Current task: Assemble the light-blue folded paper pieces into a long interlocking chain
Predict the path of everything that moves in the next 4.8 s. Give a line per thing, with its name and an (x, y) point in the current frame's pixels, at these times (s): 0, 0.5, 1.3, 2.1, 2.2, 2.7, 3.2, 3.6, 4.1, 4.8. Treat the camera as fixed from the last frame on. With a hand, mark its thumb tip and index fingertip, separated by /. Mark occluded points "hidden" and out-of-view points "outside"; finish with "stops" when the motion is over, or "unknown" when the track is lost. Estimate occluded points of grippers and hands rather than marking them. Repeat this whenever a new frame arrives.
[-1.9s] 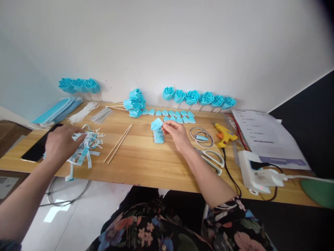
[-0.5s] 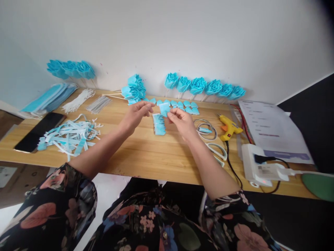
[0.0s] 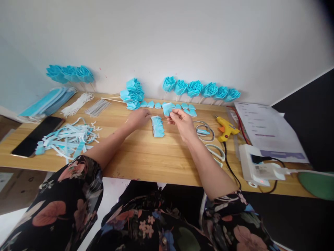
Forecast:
light-blue paper petal chain: (158, 126) (158, 126) (167, 120) (153, 108) (151, 106) (152, 110) (153, 110) (154, 110) stops
folded light-blue paper petal: (168, 109) (168, 109) (171, 106) (173, 106) (163, 113) (158, 122) stops
left hand: (150, 116)/(150, 118) (151, 117)/(150, 119) (162, 120)/(165, 126) (156, 117)/(156, 117) (154, 115)/(154, 115) (156, 117)/(157, 117) stops
right hand: (168, 112)/(169, 113) (169, 112)/(170, 114) (173, 110)/(172, 111) (174, 110)/(173, 111) (168, 115)/(166, 115) (162, 121)/(163, 117) (162, 121)/(164, 117) (163, 121)/(165, 117) (163, 121)/(165, 117) (163, 120)/(166, 114)

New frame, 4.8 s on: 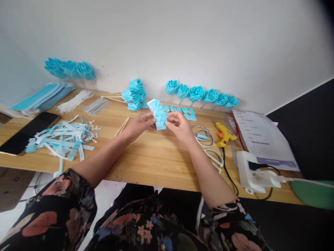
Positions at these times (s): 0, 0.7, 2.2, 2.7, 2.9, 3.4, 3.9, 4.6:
light-blue paper petal chain: (158, 114) (162, 115) (164, 116) (164, 116) (163, 116) (165, 117) (162, 114) (161, 112)
left hand: (160, 120)/(159, 120) (161, 123)/(161, 120) (163, 129)/(163, 121) (162, 129)/(162, 120) (162, 128)/(162, 119) (163, 130)/(163, 121) (161, 127)/(160, 119) (159, 124)/(160, 116)

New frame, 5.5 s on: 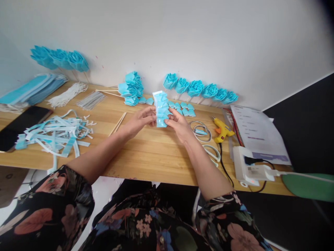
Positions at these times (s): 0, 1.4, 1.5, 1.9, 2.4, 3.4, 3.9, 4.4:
light-blue paper petal chain: (161, 109) (162, 110) (160, 108) (154, 101) (155, 104) (162, 112) stops
left hand: (160, 119)/(161, 113) (161, 124)/(160, 115) (160, 122)/(160, 113) (157, 115)/(155, 105) (158, 117)/(157, 107) (161, 124)/(164, 119) (161, 124)/(164, 119) (159, 118)/(163, 113)

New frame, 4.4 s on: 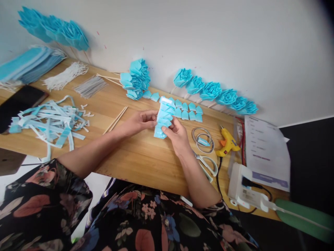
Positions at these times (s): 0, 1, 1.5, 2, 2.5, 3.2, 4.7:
left hand: (161, 125)/(166, 118) (159, 119)/(164, 113) (161, 127)/(166, 116) (159, 127)/(164, 117) (160, 127)/(165, 116) (157, 119)/(162, 111) (154, 114)/(158, 106)

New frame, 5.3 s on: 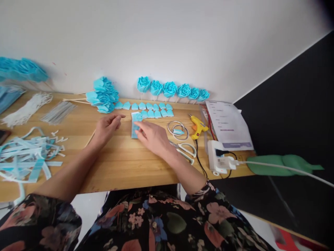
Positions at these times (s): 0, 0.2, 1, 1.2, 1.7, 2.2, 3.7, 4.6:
folded light-blue paper petal: (144, 114) (144, 114) (144, 114) (144, 114) (150, 114) (132, 120) (135, 126) (134, 131)
left hand: (121, 117)/(125, 119) (121, 117)/(124, 119) (122, 118)/(126, 119) (124, 119)/(127, 120) (125, 121)/(130, 122) (129, 122)/(129, 129) (135, 131)/(132, 134) (138, 135)/(132, 138)
right hand: (137, 132)/(133, 125) (147, 149)/(142, 142) (163, 133)/(156, 128) (154, 120)/(149, 115) (152, 109)/(151, 110) (134, 124)/(138, 124) (131, 130)/(131, 122) (134, 128)/(132, 120)

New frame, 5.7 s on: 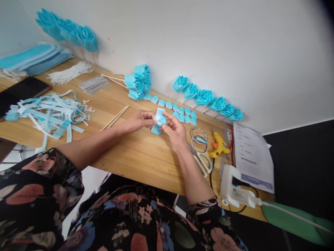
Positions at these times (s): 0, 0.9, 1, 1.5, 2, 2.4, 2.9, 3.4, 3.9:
folded light-blue paper petal: (160, 119) (162, 117) (162, 117) (162, 118) (162, 117) (166, 115) (166, 115) (164, 116) (163, 117)
small white tape backing strip: hidden hidden hidden hidden hidden (156, 114) (81, 92) hidden hidden
left hand: (158, 124)/(152, 126) (158, 122)/(157, 122) (158, 122)/(158, 122) (158, 122)/(158, 125) (158, 120)/(156, 123) (156, 112)/(152, 115) (82, 94)/(70, 99) (129, 102)/(131, 90) (162, 114)/(157, 116)
right hand: (160, 124)/(161, 113) (163, 122)/(164, 114) (162, 123)/(163, 114) (162, 125)/(161, 115) (163, 123)/(163, 114) (168, 119)/(168, 113) (169, 119)/(169, 114) (166, 120)/(166, 115) (167, 119)/(164, 115)

